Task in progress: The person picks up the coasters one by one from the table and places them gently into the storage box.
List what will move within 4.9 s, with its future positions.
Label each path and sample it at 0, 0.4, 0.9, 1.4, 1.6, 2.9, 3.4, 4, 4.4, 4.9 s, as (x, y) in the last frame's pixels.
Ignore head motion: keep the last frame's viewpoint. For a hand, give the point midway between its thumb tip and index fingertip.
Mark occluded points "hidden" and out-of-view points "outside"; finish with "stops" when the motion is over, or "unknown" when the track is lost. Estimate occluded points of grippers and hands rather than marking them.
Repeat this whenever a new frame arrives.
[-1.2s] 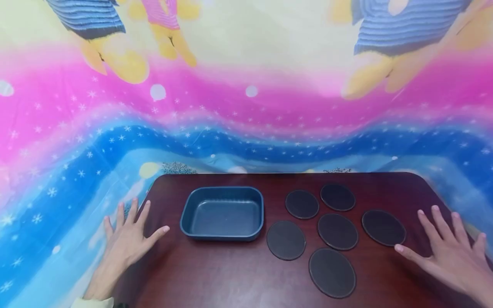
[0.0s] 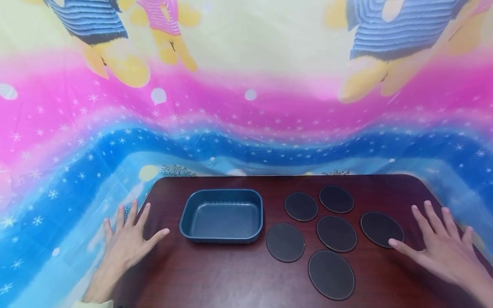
right hand: (410, 222) (408, 221) (404, 218) (402, 217) (401, 216) (400, 214) (398, 213) (391, 216) (390, 221) (387, 226)

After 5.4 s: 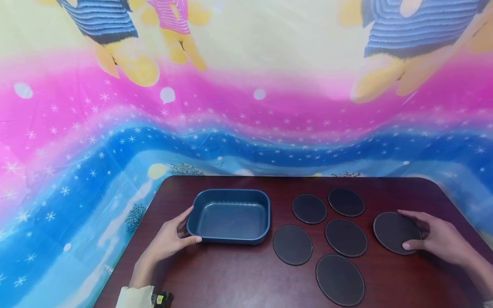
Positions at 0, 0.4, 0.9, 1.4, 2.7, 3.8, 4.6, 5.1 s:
round dark brown coaster: (398, 233) (399, 234) (401, 235) (401, 236) (378, 221) (357, 217) (343, 216) (333, 216)
right hand: (403, 230) (408, 228) (412, 226) (415, 223) (395, 215) (373, 211) (359, 209) (348, 209)

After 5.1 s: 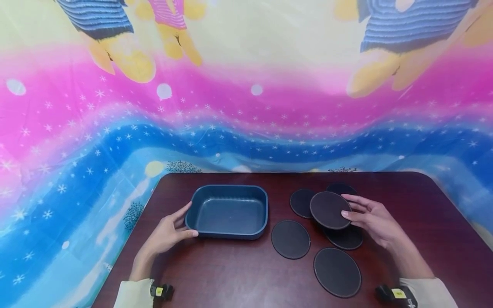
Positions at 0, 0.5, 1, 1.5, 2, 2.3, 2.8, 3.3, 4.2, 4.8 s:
round dark brown coaster: (330, 210) (320, 209) (308, 209) (297, 206) (280, 208) (272, 207) (262, 208) (255, 207) (247, 209) (243, 211)
right hand: (345, 203) (335, 201) (322, 201) (310, 199) (294, 200) (287, 199) (275, 199) (267, 198) (257, 199) (253, 201)

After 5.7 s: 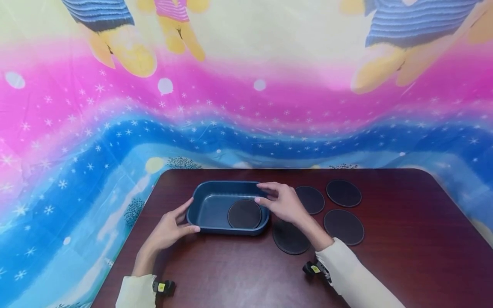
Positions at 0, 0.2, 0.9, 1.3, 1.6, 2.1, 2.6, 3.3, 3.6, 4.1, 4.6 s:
right hand: (259, 193) (269, 191) (299, 194) (314, 198) (327, 199) (346, 203) (351, 212) (347, 224) (347, 224) (347, 226) (352, 217)

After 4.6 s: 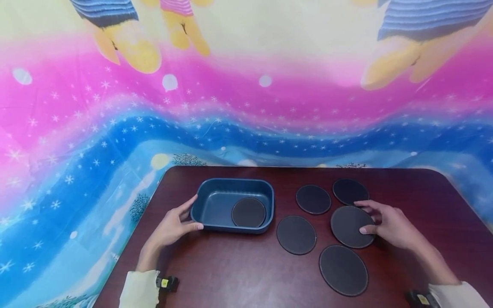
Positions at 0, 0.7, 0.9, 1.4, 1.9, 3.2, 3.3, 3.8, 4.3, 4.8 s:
round dark brown coaster: (353, 227) (354, 223) (353, 221) (351, 216) (349, 214) (342, 205) (342, 205) (337, 204) (331, 203) (324, 201)
right hand: (359, 218) (364, 211) (364, 209) (366, 206) (363, 204) (358, 198) (358, 198) (354, 196) (347, 194) (341, 192)

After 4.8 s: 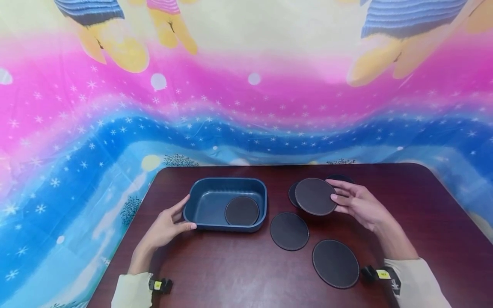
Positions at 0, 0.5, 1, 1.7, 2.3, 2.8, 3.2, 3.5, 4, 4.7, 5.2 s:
round dark brown coaster: (316, 197) (309, 196) (299, 195) (286, 195) (278, 194) (271, 194) (265, 191) (259, 193) (252, 195) (245, 199) (243, 201)
right hand: (332, 187) (325, 186) (314, 185) (301, 185) (294, 185) (286, 185) (279, 183) (275, 184) (266, 186) (258, 188) (255, 191)

